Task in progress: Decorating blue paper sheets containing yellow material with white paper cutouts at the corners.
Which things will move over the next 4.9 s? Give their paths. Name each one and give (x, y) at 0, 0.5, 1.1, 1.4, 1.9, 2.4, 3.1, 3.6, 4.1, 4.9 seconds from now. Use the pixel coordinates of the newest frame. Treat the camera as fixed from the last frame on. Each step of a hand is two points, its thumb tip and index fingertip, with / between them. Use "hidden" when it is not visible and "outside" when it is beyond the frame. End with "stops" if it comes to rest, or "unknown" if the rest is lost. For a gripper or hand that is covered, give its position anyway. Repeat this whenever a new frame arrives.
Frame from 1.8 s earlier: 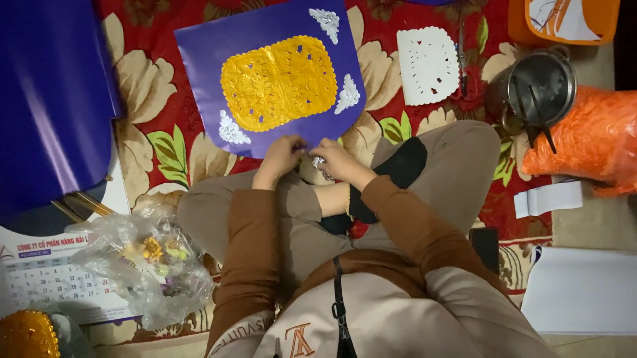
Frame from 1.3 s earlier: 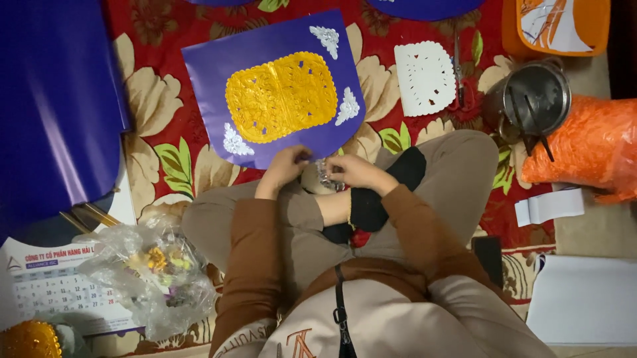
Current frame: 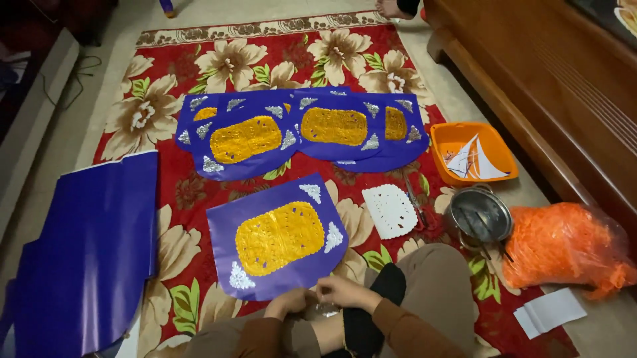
silver-white triangular paper cutout: (313, 294) (322, 280) (318, 282) (322, 268) (309, 271) (301, 276) (297, 278) (296, 272) (293, 271) (289, 269)
thin glue applicator stick: (476, 231) (476, 231) (476, 231) (476, 231) hidden hidden (474, 231) (453, 239) (451, 231) (313, 256)
left hand: (303, 307)/(320, 305) (318, 286)/(319, 283) (316, 275)/(317, 275) (308, 273)/(309, 274) (309, 273)/(311, 270) (300, 275)/(299, 268) (293, 264)/(293, 263) (290, 260)/(293, 260) (286, 264)/(289, 257) (285, 268)/(281, 251)
right hand: (323, 301)/(321, 299) (323, 271)/(323, 269) (329, 267)/(325, 263) (336, 262)/(335, 259) (319, 284)/(315, 283) (328, 277)/(327, 283) (474, 253)/(476, 243) (463, 258)/(463, 253) (461, 245)/(457, 246) (345, 272)/(334, 264)

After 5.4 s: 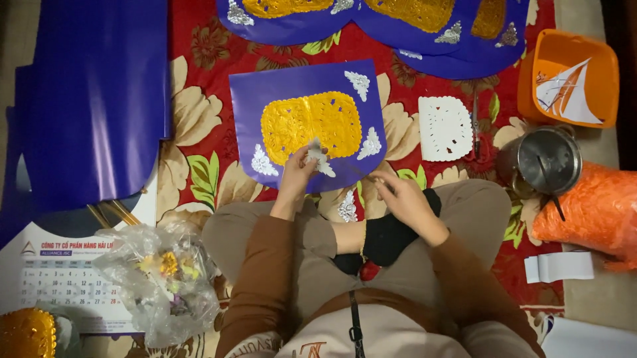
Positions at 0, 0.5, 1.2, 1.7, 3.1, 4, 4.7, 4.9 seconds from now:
silver-white triangular paper cutout: (320, 159) (314, 152) (303, 150) (305, 151) (305, 151) (311, 150) (322, 154) (309, 151)
thin glue applicator stick: (350, 169) (341, 180) (354, 176) (356, 167) (346, 173) (488, 149) (525, 169) (525, 169)
left hand: (316, 160)/(314, 143) (302, 150)/(307, 140) (294, 150)/(295, 136) (298, 153)/(298, 140) (298, 150)/(292, 135) (306, 158)/(296, 136) (300, 149)/(309, 139) (288, 148)/(297, 142)
right hand: (381, 186)/(370, 175) (375, 200)/(364, 191) (389, 199)/(379, 190) (384, 190)/(376, 180) (370, 192)/(363, 182) (478, 173)/(478, 161) (342, 171)/(335, 158) (323, 145)/(324, 146)

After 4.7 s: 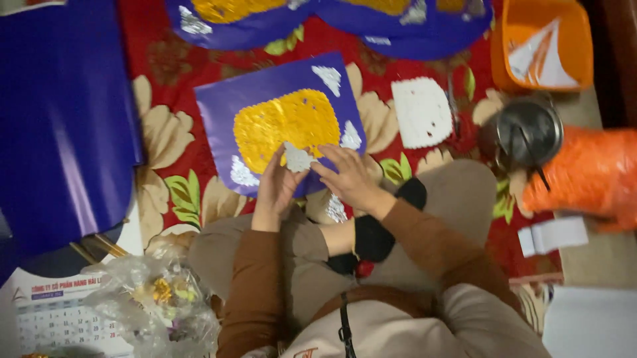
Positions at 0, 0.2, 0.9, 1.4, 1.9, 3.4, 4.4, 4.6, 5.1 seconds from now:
silver-white triangular paper cutout: (298, 158) (283, 156) (240, 123) (240, 118) (240, 119) (240, 122) stops
left hand: (275, 155)/(283, 144) (263, 155)/(272, 147) (238, 131)/(236, 136) (240, 129)/(236, 136) (239, 129)/(234, 137) (243, 138)/(232, 141) (192, 132)/(182, 136) stops
right hand: (319, 174)/(310, 163) (296, 151)/(297, 151) (253, 116)/(255, 114) (248, 112)/(253, 108) (248, 113)/(254, 109) (247, 119)/(230, 116) (204, 118)/(196, 98) (189, 99)/(180, 73) (199, 84)/(190, 54)

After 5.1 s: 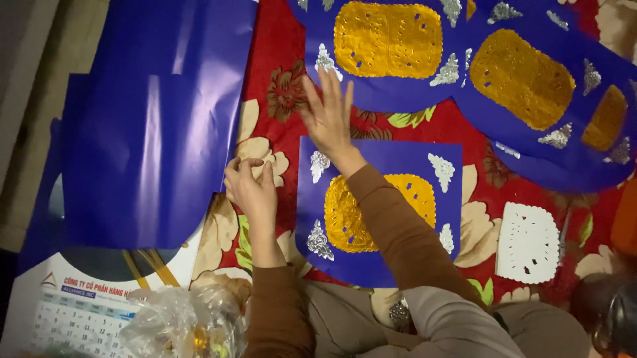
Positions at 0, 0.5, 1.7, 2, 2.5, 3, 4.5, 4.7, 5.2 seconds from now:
blue paper sheet with gold foil center: (379, 212) (379, 212) (383, 231) (377, 223) (377, 226) (388, 221) (368, 218) stops
left hand: (270, 163)/(262, 165) (274, 162)/(265, 160) (293, 247)/(277, 229) (276, 220)/(270, 213) (280, 215)/(274, 211) (288, 224)/(283, 220) (327, 216)/(324, 206) (353, 212)/(352, 203) (374, 197)/(372, 183)
right hand: (298, 114)/(302, 78) (318, 92)/(327, 59) (454, 235)/(451, 227) (451, 240)/(451, 229) (455, 245)/(452, 241) (460, 237)/(468, 220) (610, 293)/(623, 287) (607, 299)/(600, 293) (545, 267)/(547, 250)

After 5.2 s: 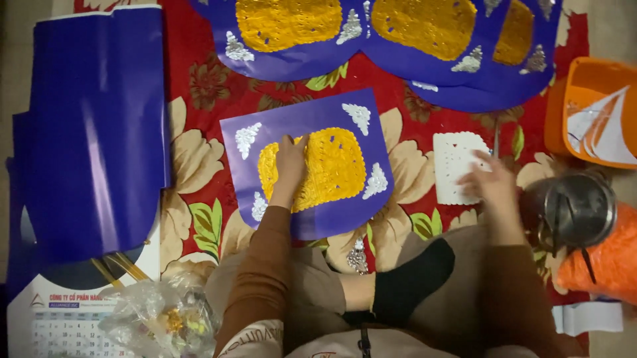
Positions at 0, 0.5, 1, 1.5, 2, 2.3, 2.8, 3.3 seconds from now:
left hand: (307, 144)/(304, 134) (296, 139)/(291, 139) (291, 133)/(285, 135) (289, 140)/(284, 137) (284, 132)/(281, 131) (288, 151)/(292, 138) (299, 167)/(303, 150) (324, 201)/(317, 180)
right hand: (473, 166)/(475, 151) (319, 152)/(310, 146) (308, 145)/(308, 127) (317, 146)/(298, 139) (315, 148)/(299, 138) (313, 151)/(295, 146) (299, 141)/(303, 137) (300, 137)/(307, 135)

